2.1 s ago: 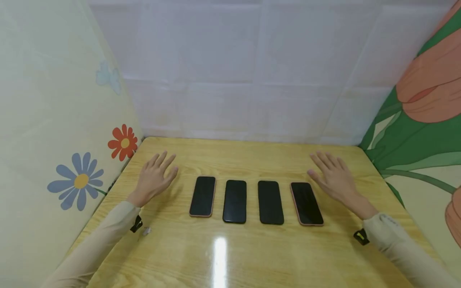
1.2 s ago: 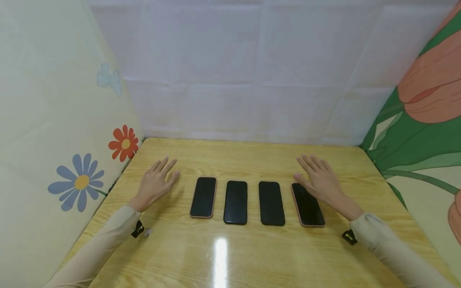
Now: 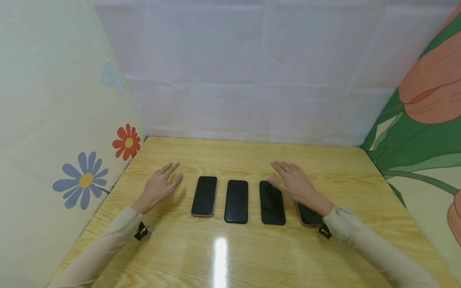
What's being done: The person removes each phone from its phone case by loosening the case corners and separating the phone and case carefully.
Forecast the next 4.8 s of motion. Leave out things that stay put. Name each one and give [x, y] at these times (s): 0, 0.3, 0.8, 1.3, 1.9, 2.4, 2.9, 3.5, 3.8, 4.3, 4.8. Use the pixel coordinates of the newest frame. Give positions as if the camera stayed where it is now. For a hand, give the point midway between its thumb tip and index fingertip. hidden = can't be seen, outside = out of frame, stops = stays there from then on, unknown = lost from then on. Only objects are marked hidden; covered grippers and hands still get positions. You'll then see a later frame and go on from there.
left hand: [180, 170] [180, 171] [182, 174] [183, 174] [183, 178] [186, 184] [191, 193] [196, 197] stops
right hand: [273, 172] [266, 174] [255, 176] [243, 176] [227, 182] [216, 187] [211, 188] [213, 188] [213, 187] [209, 185] [208, 185]

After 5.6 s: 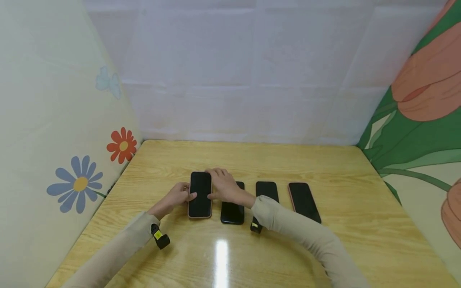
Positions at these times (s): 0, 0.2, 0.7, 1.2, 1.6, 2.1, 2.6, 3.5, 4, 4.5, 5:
black smartphone: [200, 194] [200, 193] [205, 188] [209, 185] [211, 184] [215, 184] [215, 185] [216, 189] [215, 190] [214, 190] [211, 188]
pink phone case: [200, 195] [200, 194] [205, 189] [209, 185] [211, 185] [215, 185] [215, 186] [216, 190] [215, 191] [214, 191] [211, 189]
left hand: [196, 195] [196, 193] [201, 188] [205, 184] [207, 184] [212, 184] [212, 184] [212, 186] [211, 188] [210, 188] [207, 186]
right hand: [207, 184] [209, 183] [212, 172] [215, 165] [216, 162] [221, 162] [221, 162] [221, 168] stops

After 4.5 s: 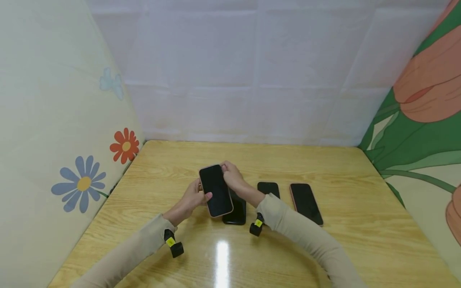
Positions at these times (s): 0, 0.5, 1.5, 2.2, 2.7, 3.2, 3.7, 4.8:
black smartphone: [215, 190] [212, 189] [212, 181] [210, 176] [212, 176] [215, 176] [216, 179] [213, 181]
pink phone case: [215, 191] [212, 189] [212, 181] [210, 177] [212, 177] [215, 177] [216, 180] [213, 182]
left hand: [212, 188] [208, 187] [207, 181] [206, 179] [210, 178] [213, 177] [210, 181] [209, 183]
right hand: [222, 168] [221, 169] [221, 174] [221, 179] [227, 179] [230, 180] [230, 186] [227, 186]

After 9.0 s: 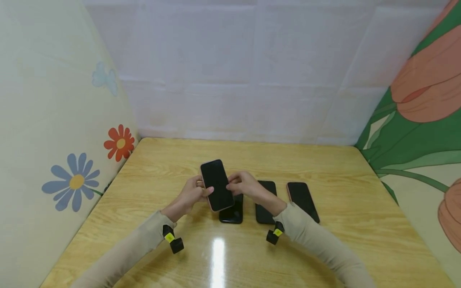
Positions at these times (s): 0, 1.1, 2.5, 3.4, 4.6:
black smartphone: [217, 185] [218, 185] [226, 183] [230, 178] [233, 167]
right hand: [228, 184] [227, 181] [234, 179] [238, 173] [242, 163]

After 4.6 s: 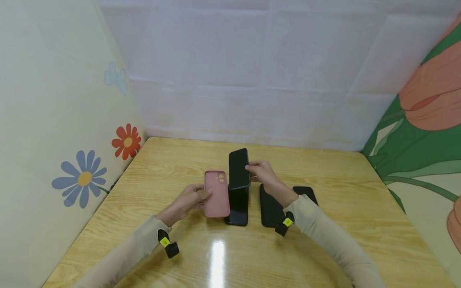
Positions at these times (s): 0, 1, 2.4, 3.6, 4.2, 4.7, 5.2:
right hand: [249, 165] [251, 160] [248, 163] [251, 166] [250, 163] [250, 168] [249, 179]

